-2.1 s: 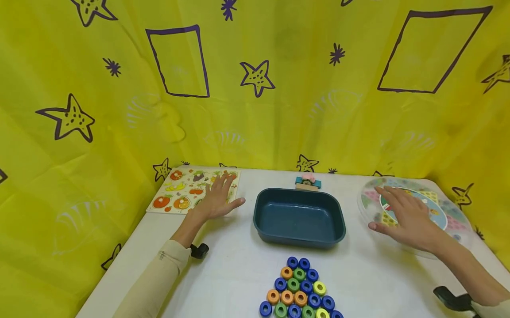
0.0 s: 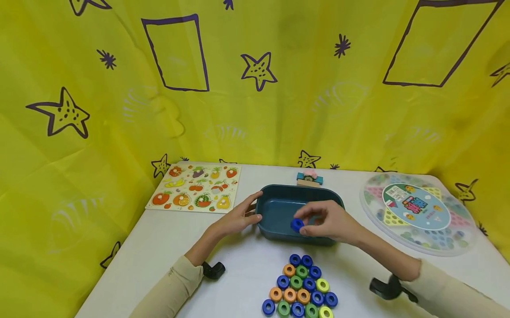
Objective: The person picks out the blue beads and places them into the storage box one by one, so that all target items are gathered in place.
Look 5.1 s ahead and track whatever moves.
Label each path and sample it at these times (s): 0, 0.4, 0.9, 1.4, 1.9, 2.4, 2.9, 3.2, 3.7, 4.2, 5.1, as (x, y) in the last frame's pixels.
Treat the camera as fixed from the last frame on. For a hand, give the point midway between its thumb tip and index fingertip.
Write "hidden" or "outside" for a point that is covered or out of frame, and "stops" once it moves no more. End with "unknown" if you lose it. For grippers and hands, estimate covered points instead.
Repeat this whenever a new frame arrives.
blue ring bead: (297, 225) (275, 216) (273, 223) stops
blue ring bead: (331, 299) (331, 299) (331, 299) (331, 299) (331, 299) (331, 299) (332, 300) (332, 271) (294, 213) (286, 222) (285, 226)
right hand: (304, 227) (279, 216) (277, 223) (282, 219) (331, 268) (338, 298) (338, 299) (339, 270) (301, 214) (290, 223) (307, 228)

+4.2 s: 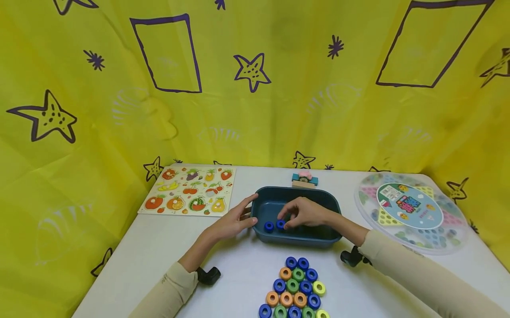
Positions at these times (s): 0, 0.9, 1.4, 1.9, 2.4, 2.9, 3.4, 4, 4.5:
blue ring bead: (312, 275) (312, 275) (312, 275) (311, 275) (313, 275) (310, 231) (292, 225) stops
right hand: (286, 225) (302, 230) (321, 270) (319, 275) (319, 275) (318, 233) (298, 224) (296, 227) (301, 222)

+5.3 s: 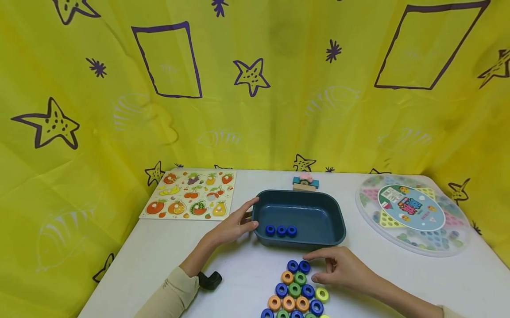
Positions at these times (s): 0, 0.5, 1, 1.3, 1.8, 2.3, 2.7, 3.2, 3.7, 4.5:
blue ring bead: (304, 267) (305, 266) (311, 266) (314, 244) (305, 226) (304, 231) stops
right hand: (312, 270) (308, 269) (314, 267) (320, 246) (311, 228) (308, 231) (307, 231) (306, 230) (304, 240) (300, 266)

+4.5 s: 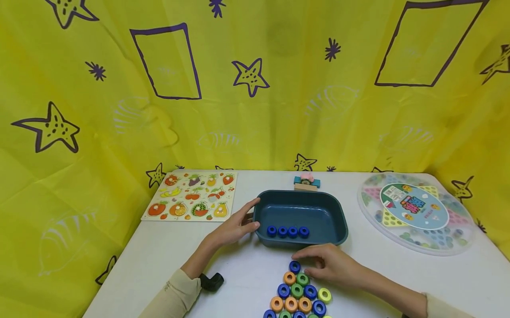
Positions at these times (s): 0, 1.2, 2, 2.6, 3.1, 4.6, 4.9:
blue ring bead: (295, 267) (298, 265) (305, 220) (297, 221) stops
right hand: (301, 266) (301, 266) (311, 221) (302, 221) (302, 223) (327, 305) (327, 307)

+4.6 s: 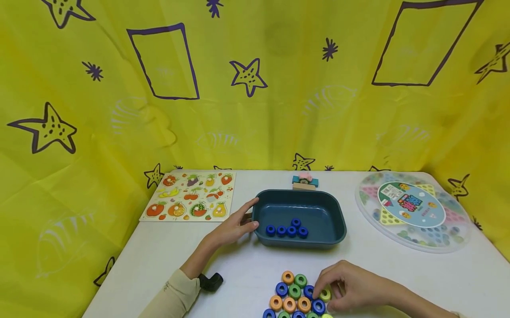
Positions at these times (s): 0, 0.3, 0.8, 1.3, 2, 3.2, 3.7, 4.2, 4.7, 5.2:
blue ring bead: (319, 307) (318, 307) (318, 309) (321, 295) (310, 218) (305, 223) stops
right hand: (326, 303) (326, 305) (323, 309) (326, 294) (316, 219) (310, 223) (310, 223) (310, 249) (313, 290) (309, 293)

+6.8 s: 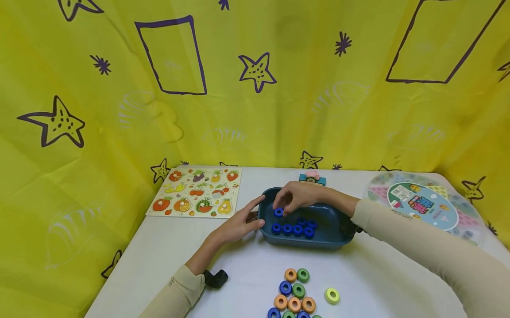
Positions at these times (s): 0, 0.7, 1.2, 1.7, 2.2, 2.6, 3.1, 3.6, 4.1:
blue ring bead: (285, 287) (285, 287) (285, 287) (285, 287) (286, 289) (286, 287) (293, 240) (294, 214) (291, 217)
right hand: (283, 212) (281, 219) (281, 220) (290, 280) (288, 289) (287, 290) (297, 241) (297, 214) (295, 218)

